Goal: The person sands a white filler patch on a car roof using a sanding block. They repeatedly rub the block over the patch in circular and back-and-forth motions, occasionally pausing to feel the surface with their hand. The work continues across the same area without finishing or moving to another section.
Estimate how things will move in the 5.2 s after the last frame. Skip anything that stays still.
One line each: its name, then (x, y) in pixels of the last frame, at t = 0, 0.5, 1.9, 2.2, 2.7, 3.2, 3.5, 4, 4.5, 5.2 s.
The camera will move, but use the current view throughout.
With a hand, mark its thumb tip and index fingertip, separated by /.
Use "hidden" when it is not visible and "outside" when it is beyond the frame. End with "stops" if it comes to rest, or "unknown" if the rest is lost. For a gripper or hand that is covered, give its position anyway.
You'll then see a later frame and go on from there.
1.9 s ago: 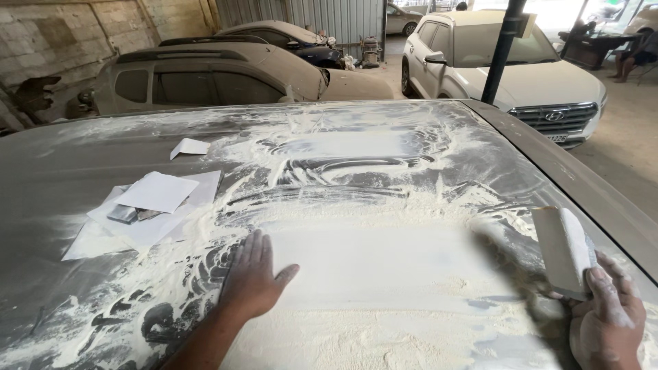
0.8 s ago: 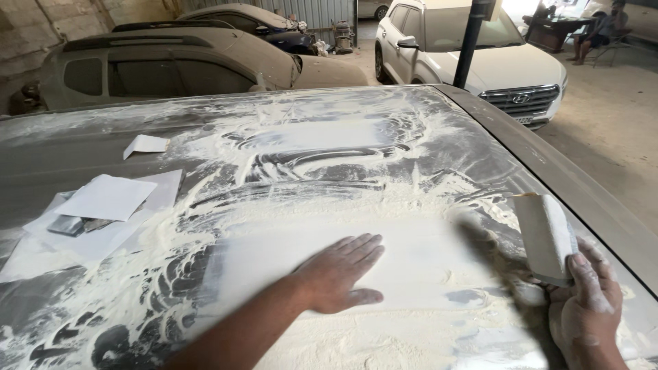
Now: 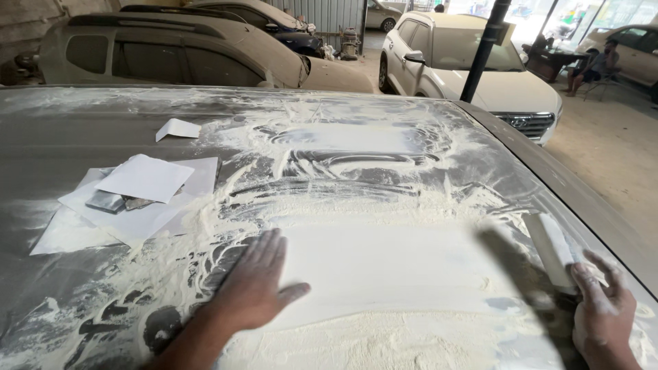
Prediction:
sanding block wrapped in white sandpaper: (554, 253) (369, 290) (379, 277) (389, 237) (393, 240) (396, 258) (392, 229) (390, 231) (388, 236) (388, 262)
left hand: (303, 288)/(278, 241) (383, 308)/(364, 246) (392, 266)/(386, 261) (397, 229)/(392, 222) (402, 231)/(395, 226) (404, 254)/(396, 249) (401, 223)/(394, 214) (397, 226)/(392, 218) (393, 231)/(389, 224) (392, 253)/(393, 244)
right hand: (578, 268)/(583, 258) (371, 309)/(371, 266) (480, 245)/(486, 223) (470, 247)/(474, 225) (474, 243)/(476, 224) (471, 244)/(472, 226) (462, 242)/(464, 222) (459, 242)/(459, 223) (458, 243)/(457, 222) (450, 245)/(450, 226)

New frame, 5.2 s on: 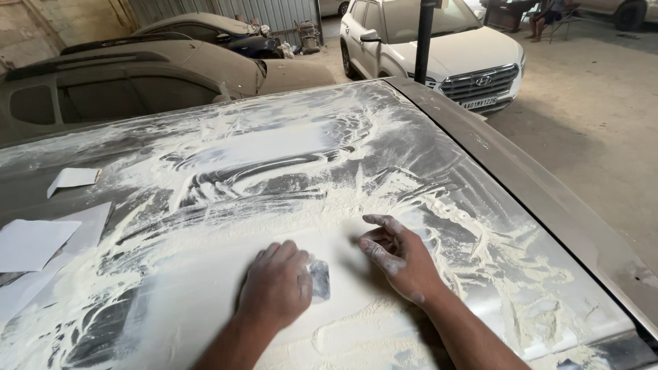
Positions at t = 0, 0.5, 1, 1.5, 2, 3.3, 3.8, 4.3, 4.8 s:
sanding block wrapped in white sandpaper: (301, 281) (313, 268) (301, 272) (294, 265) (286, 258) (292, 242) (311, 273) (314, 252) (321, 258)
left hand: (304, 270)/(307, 258) (312, 259)/(316, 240) (303, 306)/(286, 246) (298, 296)/(268, 241) (293, 295)/(256, 231) (237, 258)/(218, 231) (179, 254)/(171, 248) (188, 249)/(182, 244) (192, 247)/(190, 244)
right hand: (364, 247)/(368, 223) (338, 286)/(344, 238) (317, 294)/(321, 236) (306, 294)/(312, 221) (296, 283)/(299, 217) (284, 242)/(287, 232) (291, 261)/(304, 252) (300, 245)/(312, 233) (311, 273)/(324, 222)

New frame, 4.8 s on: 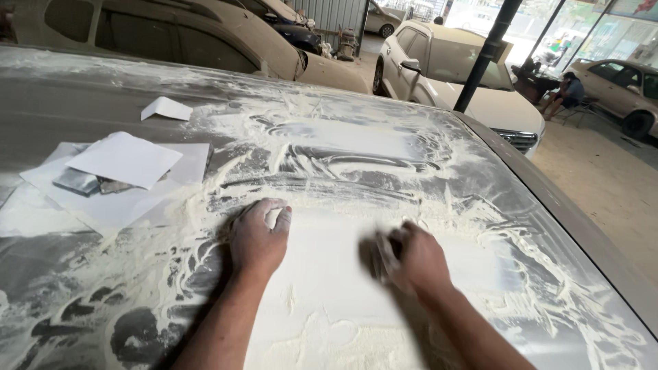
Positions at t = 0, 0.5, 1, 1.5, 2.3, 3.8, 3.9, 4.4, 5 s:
sanding block wrapped in white sandpaper: (393, 255) (397, 277) (412, 286) (431, 252) (459, 264) (529, 288) (528, 288) (526, 279) (552, 285)
left hand: (288, 209)/(283, 205) (285, 207)/(279, 204) (287, 211)/(283, 208) (294, 214)/(288, 210) (298, 216)/(290, 211) (401, 271)/(369, 229) (361, 264)/(327, 224) (337, 259)/(294, 223) (504, 294)/(493, 243)
right hand: (381, 266)/(402, 223) (391, 264)/(393, 253) (400, 260)/(402, 258) (424, 244)/(427, 247) (450, 254)/(449, 253) (530, 276)/(531, 266) (530, 275)/(533, 266) (533, 269)/(532, 268) (564, 270)/(560, 264)

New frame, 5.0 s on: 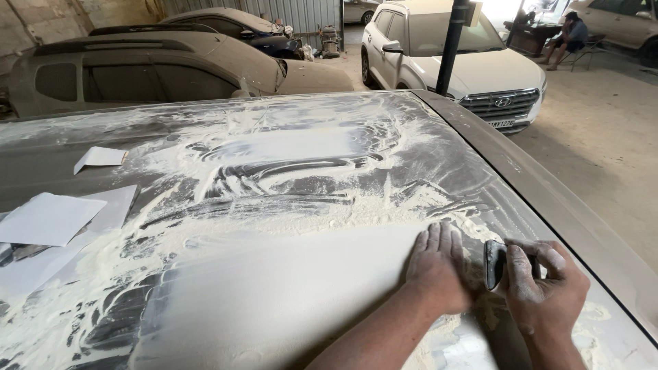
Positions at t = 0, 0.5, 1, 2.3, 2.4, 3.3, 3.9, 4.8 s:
sanding block wrapped in white sandpaper: (506, 266) (453, 285) (426, 235) (429, 241) (437, 271) (435, 245) (428, 243) (360, 291)
left hand: (469, 281)/(452, 227) (399, 282)/(375, 235) (337, 285)/(311, 241) (344, 286)/(319, 241) (345, 287)/(320, 241) (343, 291)/(321, 245) (345, 286)/(322, 241) (257, 282)/(230, 240)
right hand: (515, 247)/(512, 241) (446, 269)/(445, 260) (414, 234)/(422, 228) (422, 239)/(431, 230) (419, 250)/(425, 233) (429, 243)/(435, 231) (416, 239)/(427, 228) (348, 272)/(353, 260)

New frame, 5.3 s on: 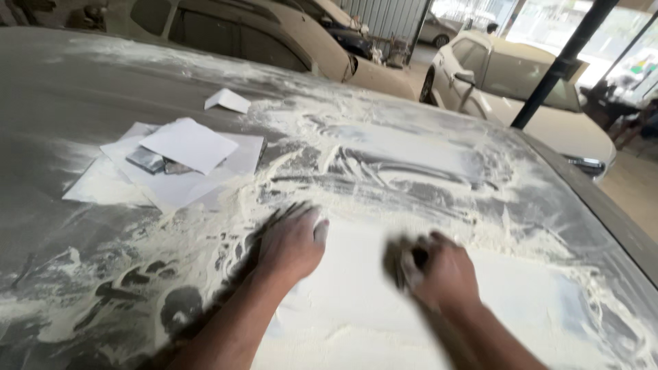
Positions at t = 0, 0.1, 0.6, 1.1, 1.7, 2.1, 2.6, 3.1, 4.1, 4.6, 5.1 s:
sanding block wrapped in white sandpaper: (413, 265) (405, 244) (352, 248) (320, 274) (611, 328) (597, 328) (597, 327) (581, 321) (621, 331) (494, 302) (438, 294)
left hand: (326, 222)/(311, 209) (315, 209)/(308, 202) (309, 202)/(305, 197) (297, 199)/(292, 190) (421, 283)/(387, 235) (540, 324)/(508, 263) (522, 315)/(484, 262) (332, 254)/(289, 218) (568, 348)/(545, 284) (346, 268)/(311, 223) (426, 329)/(387, 257)
right hand: (400, 253)/(406, 261) (399, 240)/(408, 241) (343, 235)/(357, 245) (313, 271)/(317, 261) (615, 313)/(618, 309) (605, 316)/(605, 313) (603, 313)/(606, 309) (591, 309)/(596, 306) (635, 319)/(629, 318) (487, 291)/(486, 285) (433, 268)/(430, 262)

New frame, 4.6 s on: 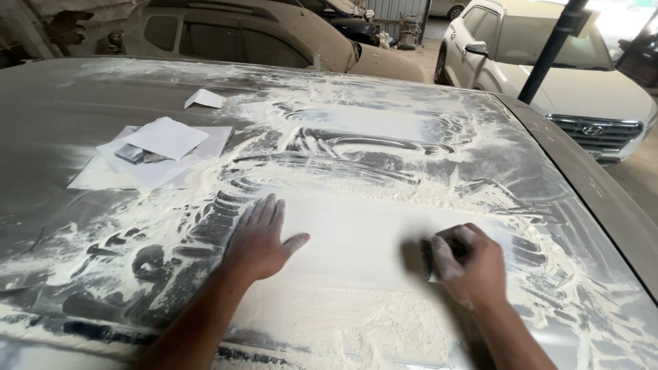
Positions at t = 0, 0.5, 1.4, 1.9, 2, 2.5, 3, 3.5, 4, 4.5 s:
sanding block wrapped in white sandpaper: (445, 257) (391, 253) (394, 234) (391, 247) (390, 267) (379, 234) (361, 238) (342, 262) (328, 227) (312, 222)
left hand: (307, 236)/(278, 200) (370, 281)/(341, 222) (392, 259)/(387, 218) (388, 274)/(382, 229) (388, 278)/(384, 229) (376, 256)/(371, 217) (356, 258)/(357, 217) (337, 270)/(340, 225) (321, 244)/(323, 208) (310, 242)/(305, 205)
right hand: (437, 247)/(439, 243) (383, 229)/(385, 226) (401, 234)/(407, 227) (395, 243)/(401, 231) (394, 248)/(396, 234) (391, 243)/(395, 233) (369, 240)/(376, 223) (349, 239)/(354, 224) (337, 229)/(346, 216) (320, 226)/(332, 208)

